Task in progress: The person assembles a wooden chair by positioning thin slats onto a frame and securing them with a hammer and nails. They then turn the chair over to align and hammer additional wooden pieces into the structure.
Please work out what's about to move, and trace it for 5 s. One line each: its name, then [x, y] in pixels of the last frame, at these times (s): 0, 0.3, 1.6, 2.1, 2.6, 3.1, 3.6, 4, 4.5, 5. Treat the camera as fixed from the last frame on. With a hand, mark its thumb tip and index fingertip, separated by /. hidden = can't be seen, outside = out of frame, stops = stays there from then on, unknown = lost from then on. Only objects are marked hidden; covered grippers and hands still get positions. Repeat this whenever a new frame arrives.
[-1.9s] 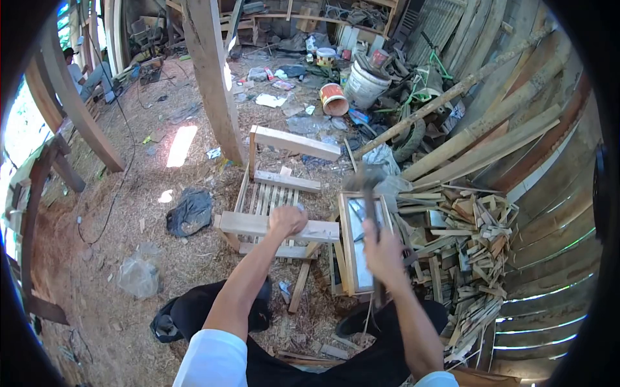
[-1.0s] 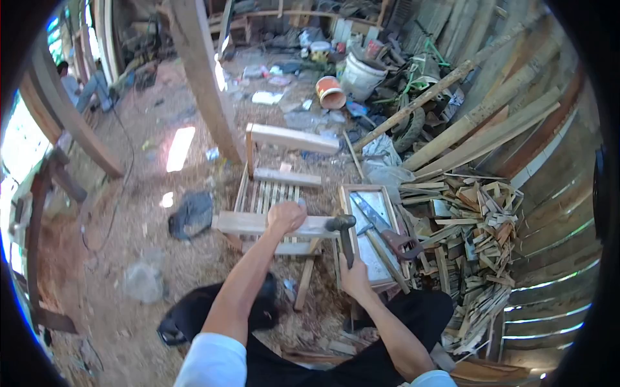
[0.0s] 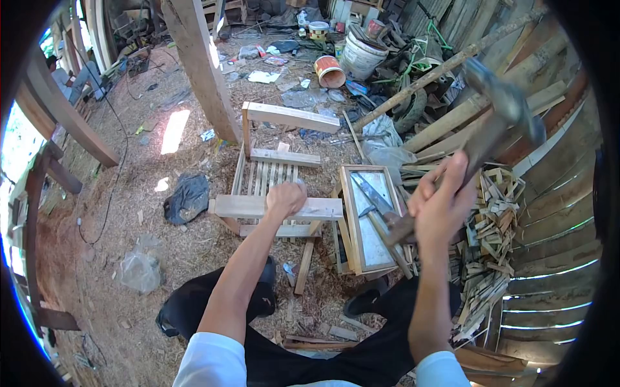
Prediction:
ball-peen hammer: [477, 150] [359, 228] [400, 219] [384, 216] stops
slatted wooden chair frame: [279, 174] [278, 173] [297, 179] [295, 178] [293, 182] [295, 187] [298, 185] [279, 176] [281, 204] [286, 211]
left hand: [302, 189]/[294, 196] [302, 195]/[294, 202] [325, 226]/[327, 201] [321, 226]/[330, 199] [289, 221]/[293, 194] [284, 175]/[293, 136] [285, 135]/[267, 115] [197, 128]/[191, 133] [213, 182]/[203, 195] [352, 154]/[321, 135]
right hand: [454, 155]/[431, 179] [355, 238]/[357, 255] [401, 228]/[406, 224] [391, 230]/[392, 224] [385, 215]/[383, 210] [371, 237]/[376, 234] [341, 206]/[361, 202] [345, 154]/[369, 136] [330, 184]/[350, 165] [328, 191]/[347, 171]

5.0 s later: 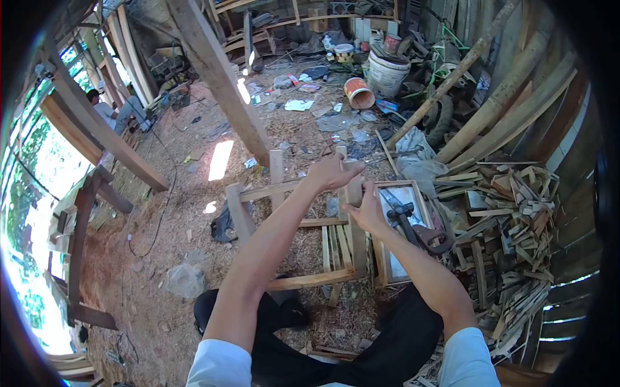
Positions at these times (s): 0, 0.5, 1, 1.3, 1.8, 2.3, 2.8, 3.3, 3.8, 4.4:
slatted wooden chair frame: [308, 224] [312, 220] [292, 190] [293, 147] [310, 178] [311, 184] stops
short wooden strip: [336, 292] [336, 292] [336, 292] [336, 292] [336, 292] [340, 268] [333, 270] [307, 267] [301, 264] [303, 256]
left hand: [362, 170]/[337, 156] [351, 164]/[334, 156] [287, 109]/[270, 114] [233, 125]/[229, 125] [258, 209]/[259, 206] [288, 236]/[273, 221] [291, 227]/[283, 216] [289, 227]/[282, 212] [294, 230]/[285, 220] [292, 233]/[286, 222]
right hand: [346, 206]/[362, 186] [366, 212]/[363, 228] [356, 187]/[348, 199] [353, 144]/[364, 155] [347, 176]/[364, 177] [336, 273]/[345, 275] [322, 290]/[338, 280] [318, 299]/[322, 287] [317, 282]/[318, 276] [310, 276]/[313, 270]

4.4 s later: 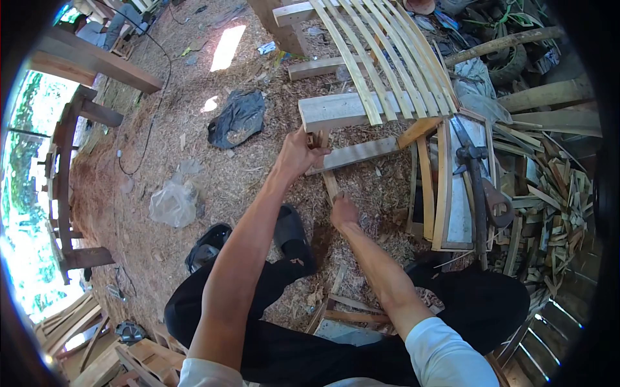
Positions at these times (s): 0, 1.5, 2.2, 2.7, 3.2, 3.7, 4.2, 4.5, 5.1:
left hand: [326, 150]/[317, 131] [321, 109]/[309, 113] [321, 110]/[307, 111] [319, 108]/[307, 111] [320, 134]/[323, 88] [326, 137]/[324, 106] [324, 136]/[322, 106] [318, 126]/[316, 105] [427, 156]/[421, 141]
right hand: [335, 206]/[340, 197] [345, 126]/[335, 100] [348, 125]/[331, 98] [347, 128]/[329, 99] [354, 127]/[338, 89] [350, 125]/[342, 96] [347, 127]/[336, 84] [346, 122]/[340, 73] [504, 173]/[502, 168]

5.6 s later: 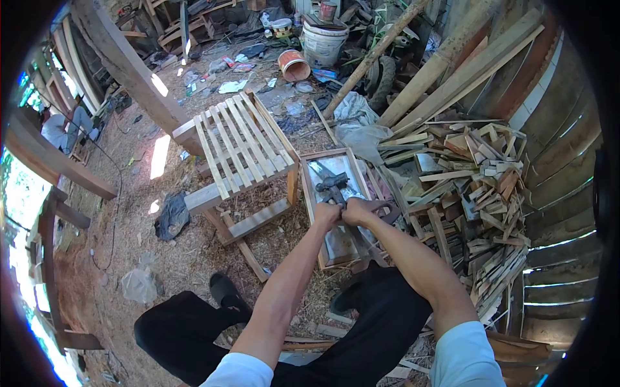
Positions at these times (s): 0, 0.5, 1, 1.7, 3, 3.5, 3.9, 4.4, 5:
ball-peen hammer: [343, 205] [300, 204] [153, 268] [175, 300] [193, 199] [251, 194] [248, 198] [258, 197] [253, 198]
left hand: [341, 204]/[340, 210] [292, 173]/[298, 178] [121, 259]/[125, 253] [175, 311]/[175, 309] [163, 207]/[164, 194] [189, 188]/[191, 190] [189, 193]/[190, 191] [177, 184]/[183, 187] [200, 214]/[191, 196]
right hand: [341, 214]/[349, 212] [287, 207]/[295, 209] [137, 266]/[144, 264] [177, 302]/[176, 297] [166, 203]/[179, 191] [227, 187]/[236, 183] [223, 181]/[237, 185] [227, 176]/[237, 181] [224, 177]/[239, 180]

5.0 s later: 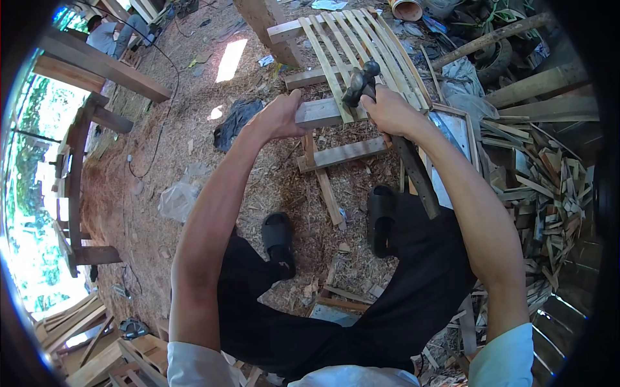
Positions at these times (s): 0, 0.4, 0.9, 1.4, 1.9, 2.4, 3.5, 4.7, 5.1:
left hand: [305, 133]/[296, 107] [306, 133]/[298, 106] [276, 73]/[289, 78] [294, 93]/[300, 92] [298, 104]/[291, 108] [306, 100]/[291, 105] [300, 87]/[303, 88] [303, 101]/[305, 97] [299, 100]/[302, 100]

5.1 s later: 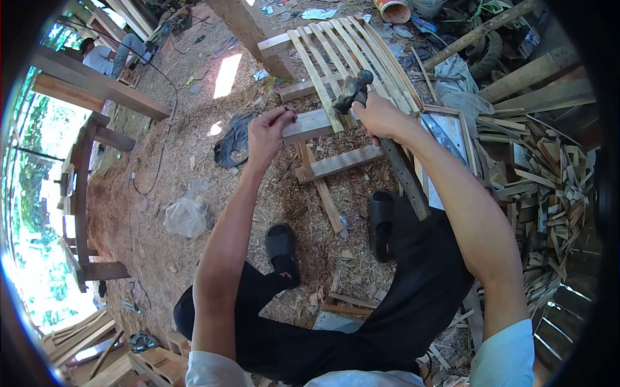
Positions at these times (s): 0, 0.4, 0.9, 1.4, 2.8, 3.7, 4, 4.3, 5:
ball-peen hammer: [386, 141] [387, 142] [388, 144] [383, 130] [327, 88] [324, 124] [316, 118] [319, 121] [313, 122]
left hand: [289, 114]/[292, 114] [292, 115]/[292, 116] [292, 117]/[293, 114] [294, 120]/[292, 117] [292, 121]/[291, 117] [291, 127]/[289, 120] [288, 127]/[287, 121] [284, 125]/[283, 119] [288, 128]/[287, 119]
right hand: [354, 105]/[367, 117] [355, 104]/[369, 121] [355, 105]/[370, 120] [357, 108]/[361, 117] [303, 90]/[322, 78] [310, 125]/[321, 110] [301, 123]/[312, 107] [304, 125]/[318, 113] [301, 134]/[311, 119]

